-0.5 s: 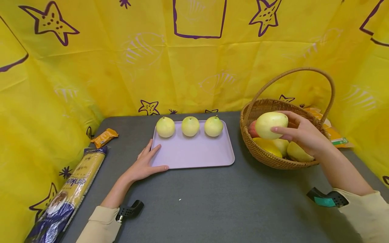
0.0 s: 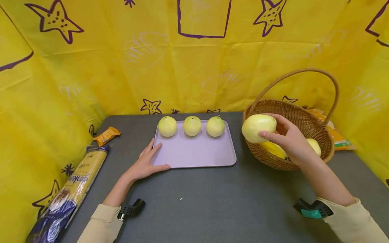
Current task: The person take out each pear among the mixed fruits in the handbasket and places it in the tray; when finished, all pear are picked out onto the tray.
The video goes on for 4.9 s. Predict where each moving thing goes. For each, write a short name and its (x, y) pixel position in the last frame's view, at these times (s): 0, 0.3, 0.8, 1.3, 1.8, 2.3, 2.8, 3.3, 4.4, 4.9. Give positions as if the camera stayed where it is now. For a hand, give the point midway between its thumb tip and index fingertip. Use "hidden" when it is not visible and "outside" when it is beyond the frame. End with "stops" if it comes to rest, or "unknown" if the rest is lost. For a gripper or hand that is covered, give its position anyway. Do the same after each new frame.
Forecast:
pale yellow pear: (259, 128) (242, 134) (219, 145) (206, 150) (195, 151) (184, 152) (174, 152) (168, 150) stops
right hand: (260, 125) (242, 130) (217, 141) (204, 146) (192, 147) (181, 148) (170, 148) (164, 146) (165, 150) (176, 153)

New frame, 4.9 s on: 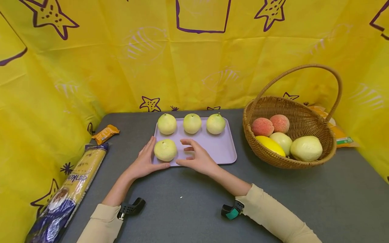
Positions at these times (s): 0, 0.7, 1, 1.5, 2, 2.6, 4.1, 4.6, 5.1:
pale yellow pear: (306, 148) (306, 148) (306, 148) (306, 148) (306, 148) (306, 148) (305, 142) (292, 136) (273, 131)
right hand: (176, 151) (197, 155) (209, 153) (237, 145) (260, 133) (283, 127) (299, 140) (286, 133) (267, 129)

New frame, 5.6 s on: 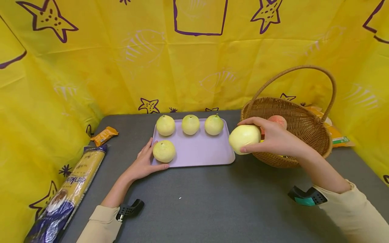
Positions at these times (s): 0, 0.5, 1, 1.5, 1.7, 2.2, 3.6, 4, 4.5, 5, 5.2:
pale yellow pear: (245, 139) (221, 150) (210, 152) (200, 150) (198, 149) (192, 149) stops
right hand: (239, 137) (215, 148) (205, 150) (194, 148) (191, 148) (185, 150) (195, 149) (205, 150) (220, 148) (236, 142) (241, 140)

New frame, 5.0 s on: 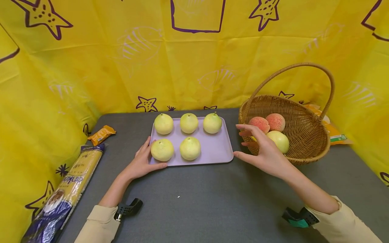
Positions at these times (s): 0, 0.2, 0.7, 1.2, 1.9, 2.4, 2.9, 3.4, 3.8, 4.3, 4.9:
pale yellow pear: (277, 142) (277, 142) (277, 142) (277, 142) (277, 142) (279, 143) (284, 144) (288, 146) (291, 145) (295, 141) (289, 136)
right hand: (234, 141) (240, 138) (254, 131) (265, 123) (273, 131) (276, 138) (284, 140) (284, 147) (286, 148) (291, 141) (287, 134)

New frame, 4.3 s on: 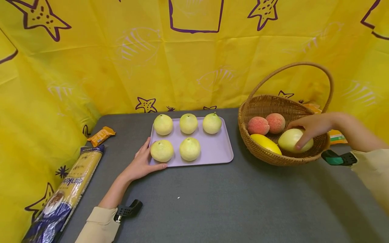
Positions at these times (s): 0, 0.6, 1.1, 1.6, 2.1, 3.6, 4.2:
pale yellow pear: (295, 140) (289, 136) (280, 131) (270, 129) (263, 127) (220, 148) (216, 149)
right hand: (291, 141) (287, 134) (281, 128) (273, 126) (263, 124) (218, 146) (215, 148)

